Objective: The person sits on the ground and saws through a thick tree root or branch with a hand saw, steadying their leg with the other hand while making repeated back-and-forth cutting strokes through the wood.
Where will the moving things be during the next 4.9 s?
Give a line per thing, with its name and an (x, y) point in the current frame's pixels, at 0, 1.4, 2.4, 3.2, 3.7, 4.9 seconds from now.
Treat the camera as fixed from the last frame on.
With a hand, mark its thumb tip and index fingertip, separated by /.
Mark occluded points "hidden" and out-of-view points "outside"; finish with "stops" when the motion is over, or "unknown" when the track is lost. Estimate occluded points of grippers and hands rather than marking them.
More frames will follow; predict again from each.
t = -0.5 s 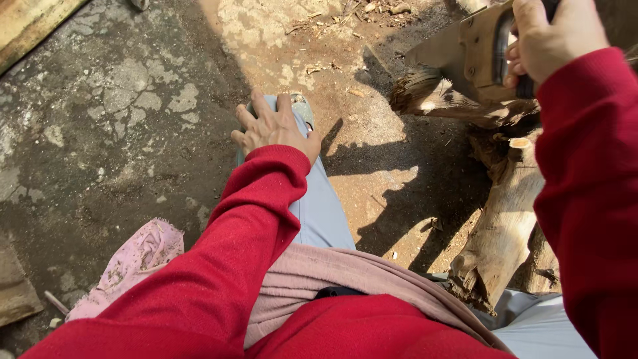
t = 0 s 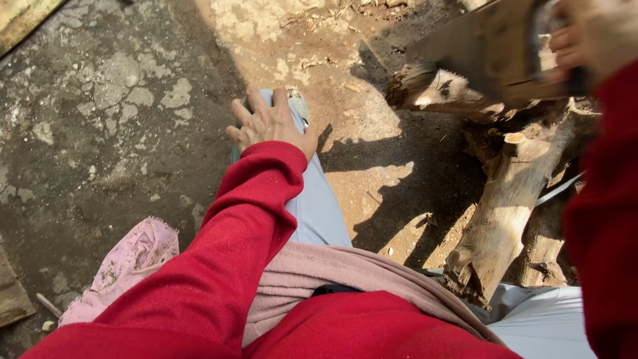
hand saw with wooden handle: (498, 48) (524, 51) (470, 66) (530, 78) (521, 83) (503, 75)
right hand: (548, 8)/(535, 6) outside/(558, 29) (514, 33)/(510, 45) (573, 37)/(556, 55) (585, 35)/(553, 41) (561, 35)/(535, 47)

